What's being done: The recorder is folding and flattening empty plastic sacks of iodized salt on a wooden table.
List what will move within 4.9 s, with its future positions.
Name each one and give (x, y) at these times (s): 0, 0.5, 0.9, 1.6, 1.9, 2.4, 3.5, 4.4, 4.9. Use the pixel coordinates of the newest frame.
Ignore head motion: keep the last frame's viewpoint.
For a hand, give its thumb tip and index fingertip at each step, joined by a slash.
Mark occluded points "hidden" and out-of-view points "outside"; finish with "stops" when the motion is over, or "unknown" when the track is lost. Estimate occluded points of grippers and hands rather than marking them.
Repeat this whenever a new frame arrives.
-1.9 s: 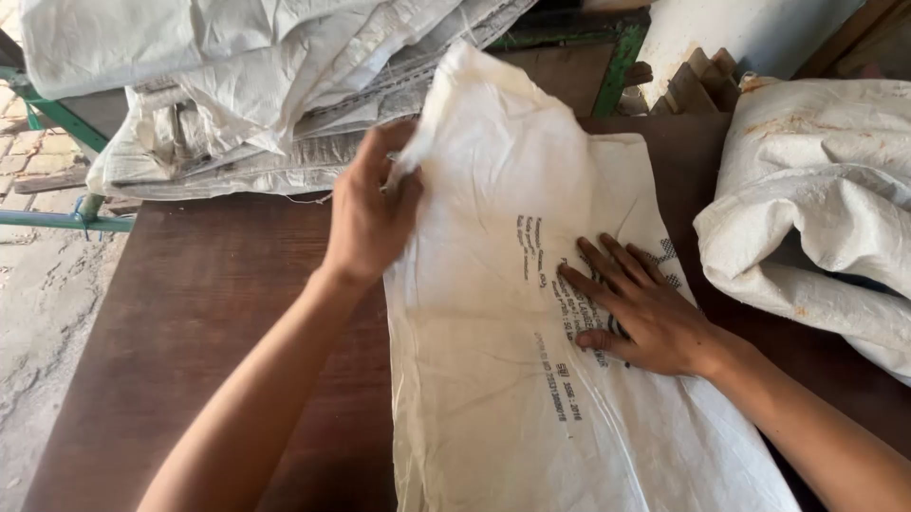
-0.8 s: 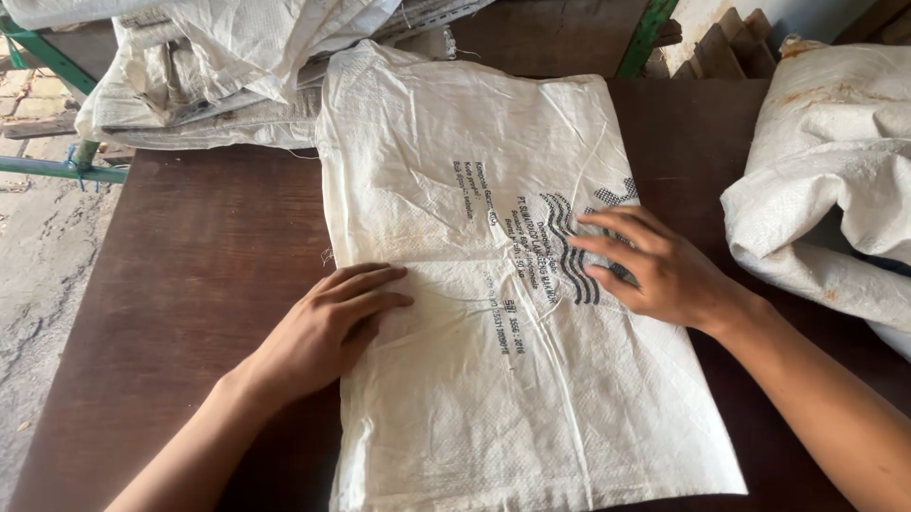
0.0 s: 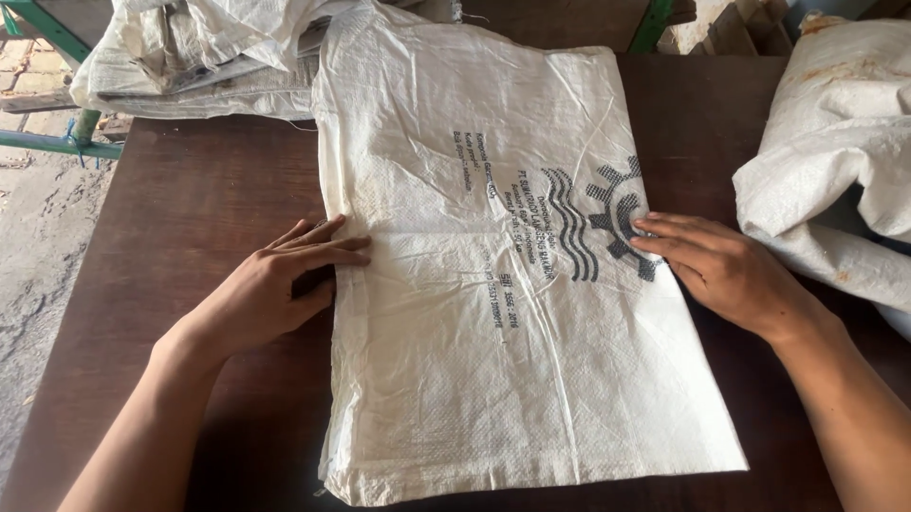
white printed salt sack: (498, 247) (502, 240) (493, 186) (504, 142) (482, 179) (478, 187) (475, 176) (502, 188) (495, 182)
left hand: (335, 286)/(370, 260) (336, 255)/(360, 241) (317, 230)/(321, 234) (346, 229)/(337, 242) (340, 227)/(309, 268) (335, 243)/(317, 241) (356, 269)/(358, 225) (433, 323)/(443, 275) (418, 295)/(437, 263)
right hand: (663, 263)/(635, 242) (658, 264)/(633, 240) (648, 275)/(639, 233) (660, 219)/(652, 231) (652, 215)/(664, 246) (638, 221)/(666, 184) (613, 258)/(612, 240) (595, 276)/(575, 232) (590, 282)/(564, 241)

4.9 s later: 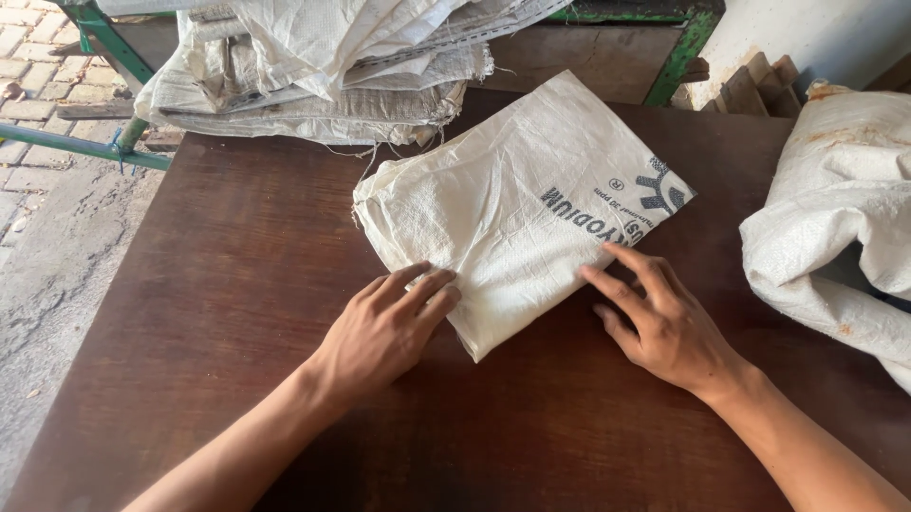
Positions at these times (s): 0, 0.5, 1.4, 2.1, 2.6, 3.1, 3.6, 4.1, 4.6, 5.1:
white printed salt sack: (515, 213) (492, 113) (496, 280) (504, 283) (495, 288) (553, 280) (555, 299) (609, 244) (594, 231) (549, 179)
left hand: (434, 315)/(455, 285) (339, 232)/(355, 216) (362, 250)/(333, 184) (372, 313)/(388, 289) (355, 276)/(356, 259) (387, 305)/(389, 281) (391, 302)/(411, 244) (462, 376)/(496, 307) (488, 362)/(517, 337) (447, 283)/(458, 248)
right hand: (600, 315)/(577, 274) (613, 287)/(649, 216) (592, 311)/(594, 269) (630, 339)/(623, 336) (583, 384)/(560, 307) (604, 331)/(633, 286) (567, 430)/(556, 363) (572, 326)/(580, 275) (566, 336)/(574, 293) (610, 318)/(595, 294)

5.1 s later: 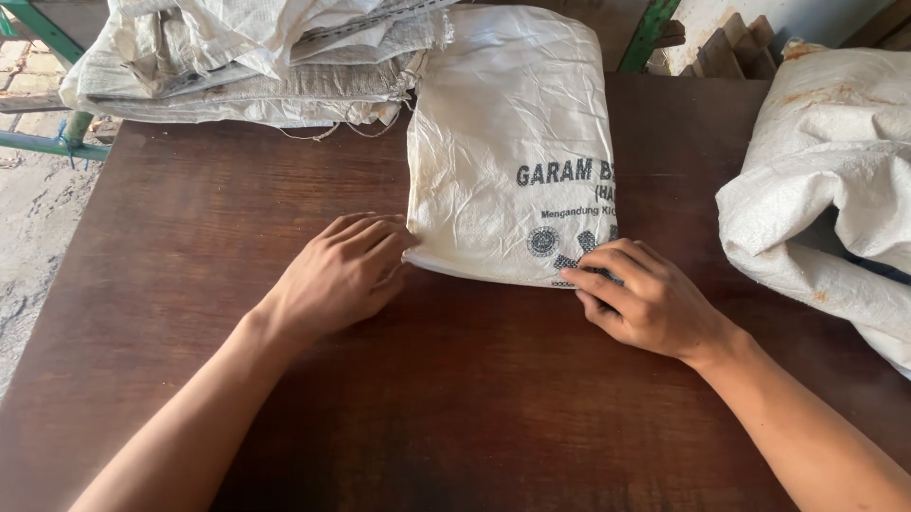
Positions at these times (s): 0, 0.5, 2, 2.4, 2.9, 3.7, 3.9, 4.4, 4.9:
left hand: (411, 272)/(421, 234) (424, 264)/(428, 241) (421, 283)/(427, 265) (432, 301)/(431, 275) (431, 303)/(433, 277) (445, 305)/(450, 270) (448, 303)/(446, 284) (446, 281)/(437, 270) (444, 290)/(435, 274)
right hand: (581, 298)/(565, 275) (586, 279)/(575, 264) (569, 293)/(570, 282) (570, 301)/(570, 287) (573, 300)/(568, 288) (570, 300)/(567, 290) stops

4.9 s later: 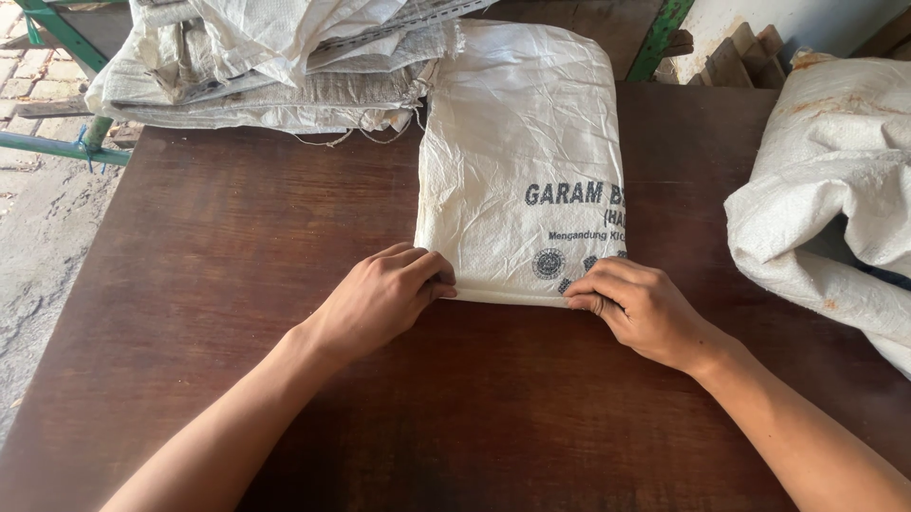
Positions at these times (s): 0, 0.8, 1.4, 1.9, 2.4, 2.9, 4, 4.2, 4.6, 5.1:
left hand: (453, 292)/(444, 276) (448, 283)/(443, 271) (431, 285)/(438, 269) (437, 303)/(437, 279) (434, 299)/(434, 281) (426, 296)/(422, 283) (415, 292)/(419, 275) (413, 288)/(418, 273) (419, 273)/(413, 269) (419, 287)/(420, 277)
right hand: (571, 307)/(571, 298) (575, 301)/(571, 292) (576, 318)/(573, 298) (580, 318)/(573, 296) (599, 306)/(585, 293) (590, 305)/(584, 293) (599, 318)/(592, 304) (600, 315)/(592, 301) (607, 299)/(595, 287) (599, 320)/(585, 302)

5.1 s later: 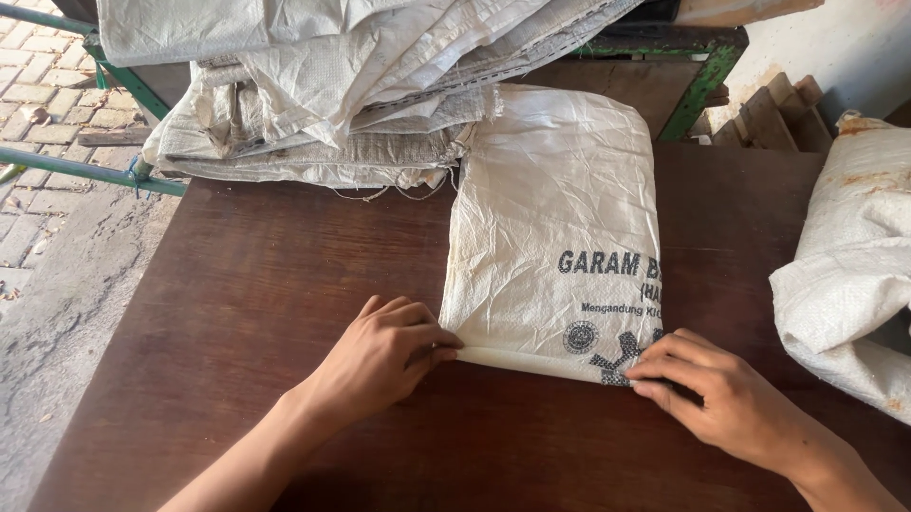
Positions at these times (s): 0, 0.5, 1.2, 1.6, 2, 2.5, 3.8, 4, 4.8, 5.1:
left hand: (451, 358)/(451, 345) (459, 377)/(465, 352) (477, 389)/(489, 367) (494, 401)/(505, 372) (490, 392)/(497, 374) (489, 371)/(490, 362) (455, 386)/(459, 362) (453, 379)/(459, 359) (454, 356)/(456, 345) (456, 353)/(454, 346)
right hand: (641, 397)/(624, 375) (620, 408)/(606, 373) (615, 411)/(608, 389) (601, 425)/(588, 387) (600, 418)/(589, 400) (605, 406)/(594, 392) (604, 414)/(602, 388) (603, 412)/(603, 386) (609, 383)/(606, 372) (606, 385)/(602, 367)

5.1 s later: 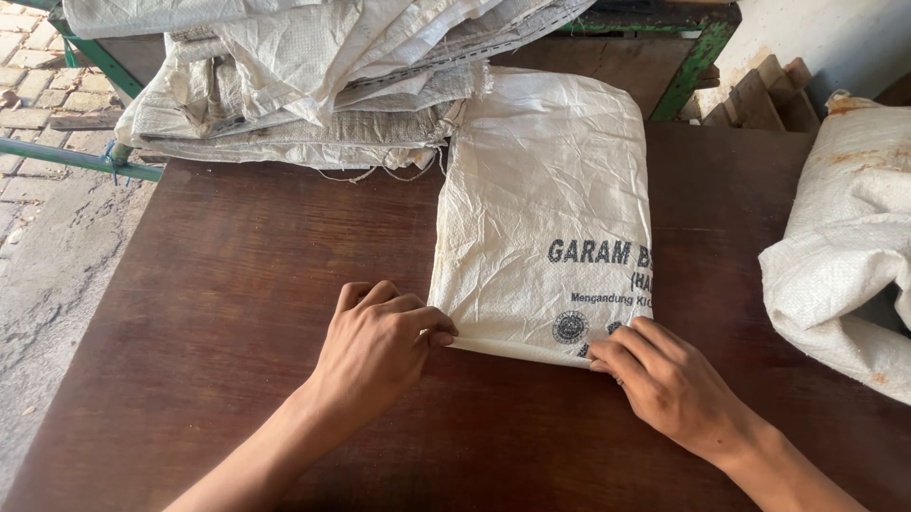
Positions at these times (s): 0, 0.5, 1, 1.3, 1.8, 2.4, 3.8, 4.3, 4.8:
left hand: (446, 336)/(443, 330) (448, 334)/(441, 332) (445, 335)/(443, 330) (447, 335)/(440, 331) (445, 333)/(443, 326) (448, 327)/(421, 327) (450, 325)/(444, 314) (443, 308)/(438, 311) (445, 308)/(438, 311)
right hand: (596, 368)/(592, 350) (599, 365)/(597, 347) (630, 396)/(621, 366) (636, 382)/(616, 357) (638, 371)/(618, 360) (630, 366)/(616, 347) (631, 363)/(631, 349) (634, 352)/(635, 341) (634, 351)/(628, 340)

